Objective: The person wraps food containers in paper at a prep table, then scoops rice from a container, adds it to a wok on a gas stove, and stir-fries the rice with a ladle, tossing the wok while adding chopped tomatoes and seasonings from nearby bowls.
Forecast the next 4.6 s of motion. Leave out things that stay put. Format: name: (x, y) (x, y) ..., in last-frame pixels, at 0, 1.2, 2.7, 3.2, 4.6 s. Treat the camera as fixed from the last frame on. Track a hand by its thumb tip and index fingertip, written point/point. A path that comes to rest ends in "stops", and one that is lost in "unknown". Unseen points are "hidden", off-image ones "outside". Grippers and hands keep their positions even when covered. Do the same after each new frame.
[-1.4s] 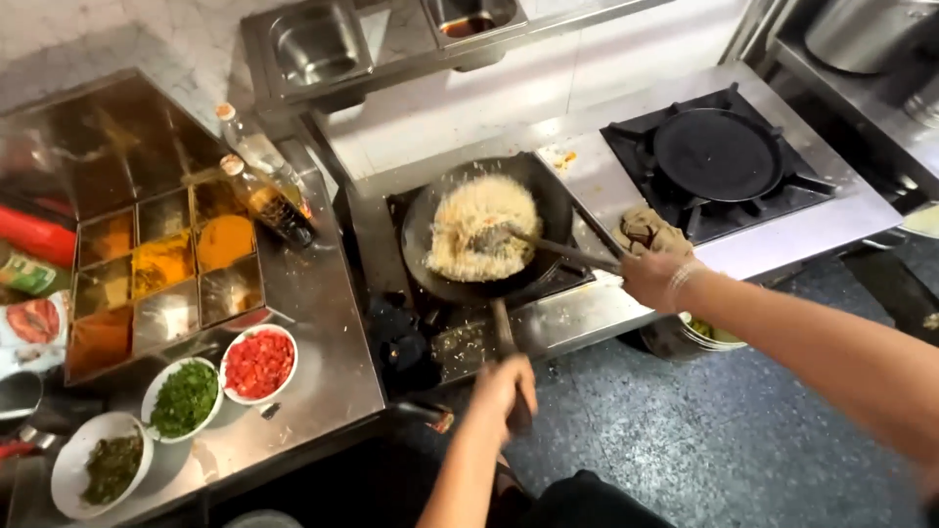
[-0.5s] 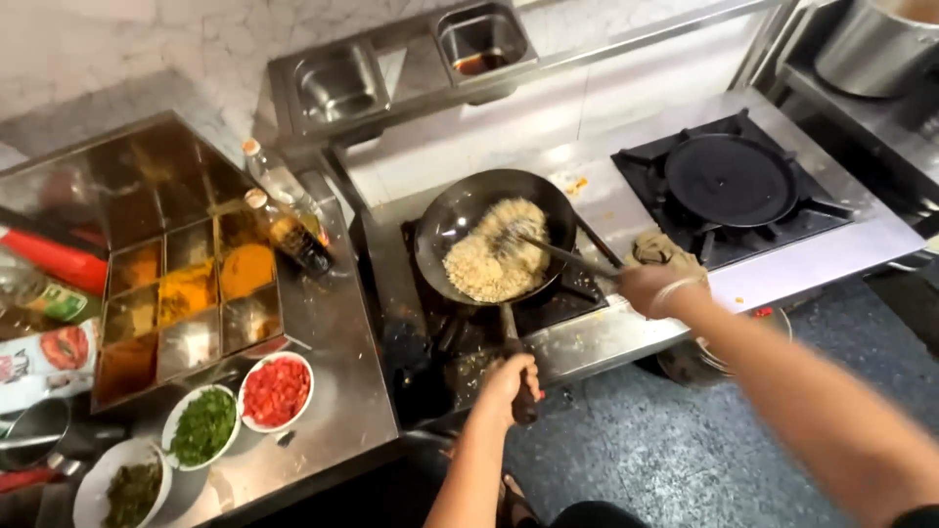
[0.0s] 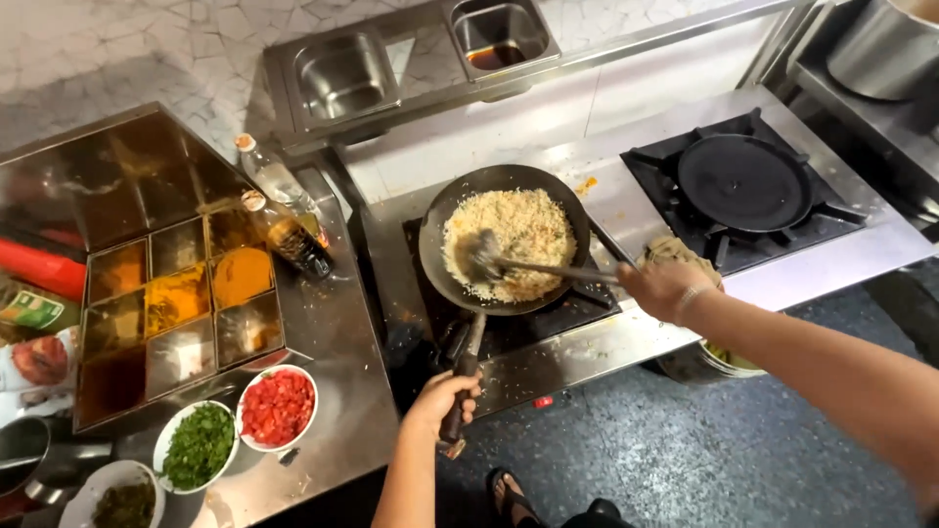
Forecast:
long-handled metal ladle: (540, 268) (582, 284) (530, 277) stops
left hand: (475, 378)/(480, 376) (483, 378)/(491, 383) (594, 492)/(580, 483) (791, 464)/(779, 456) (813, 413)/(799, 416)
right hand: (633, 285)/(634, 275) (665, 340)/(662, 325) outside outside (921, 313)/(920, 321)

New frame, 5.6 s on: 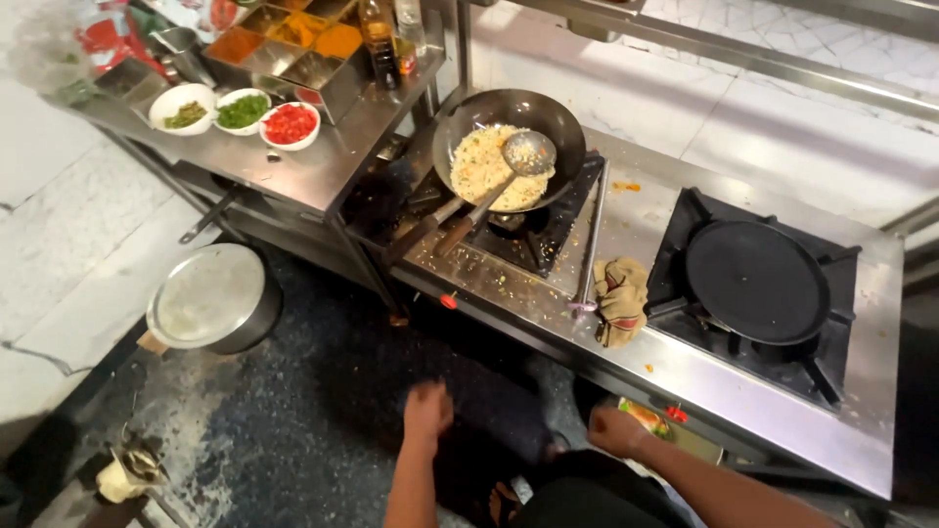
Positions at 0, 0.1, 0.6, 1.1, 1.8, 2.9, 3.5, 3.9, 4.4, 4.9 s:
long-handled metal ladle: (496, 194) (496, 194) (538, 195) (522, 229) (483, 206) (500, 202) (516, 177) (534, 206) (502, 186) (514, 181)
left hand: (443, 390)/(442, 387) (447, 335)/(436, 327) (432, 390)/(428, 375) (391, 298)/(409, 310) (409, 233)/(416, 236) (428, 253)/(434, 258) (432, 255)/(434, 255) (437, 260)/(437, 258) (409, 238)/(413, 236) (414, 236)/(423, 237)
right hand: (591, 439)/(601, 435) (550, 418)/(559, 415) (537, 239)/(529, 244) (564, 295)/(572, 274) (446, 277)/(473, 270) (472, 267)/(467, 282) (487, 234)/(491, 248) (527, 273)/(543, 281) (549, 245)/(560, 238) (484, 236)/(486, 250)

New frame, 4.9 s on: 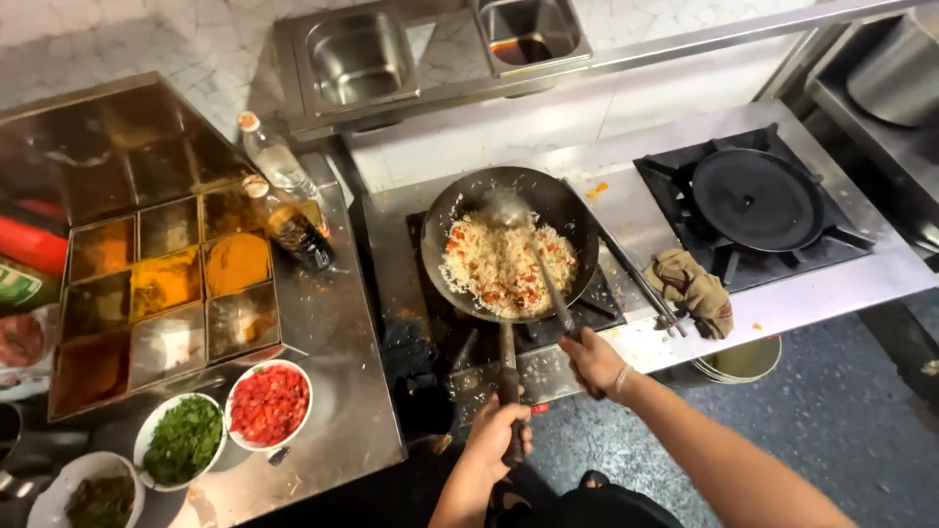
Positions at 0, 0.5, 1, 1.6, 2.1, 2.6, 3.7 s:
black wok with long handle: (509, 245) (510, 250) (511, 248) (533, 319) (540, 324) (535, 293) (519, 241)
long-handled metal ladle: (543, 271) (545, 308) (581, 281) (671, 297) (654, 339) (556, 357) (584, 302)
left hand: (525, 410)/(520, 398) (525, 414)/(522, 397) (515, 403)/(516, 397) (563, 421)/(561, 452) (592, 475)/(588, 494) (572, 478)/(566, 470) (544, 391)/(550, 394)
right hand: (574, 347)/(581, 356) (619, 371)/(634, 370) (625, 358)/(640, 348) (696, 435)/(698, 442) (705, 453)/(702, 438) (612, 423)/(612, 446) (657, 377)/(669, 367)

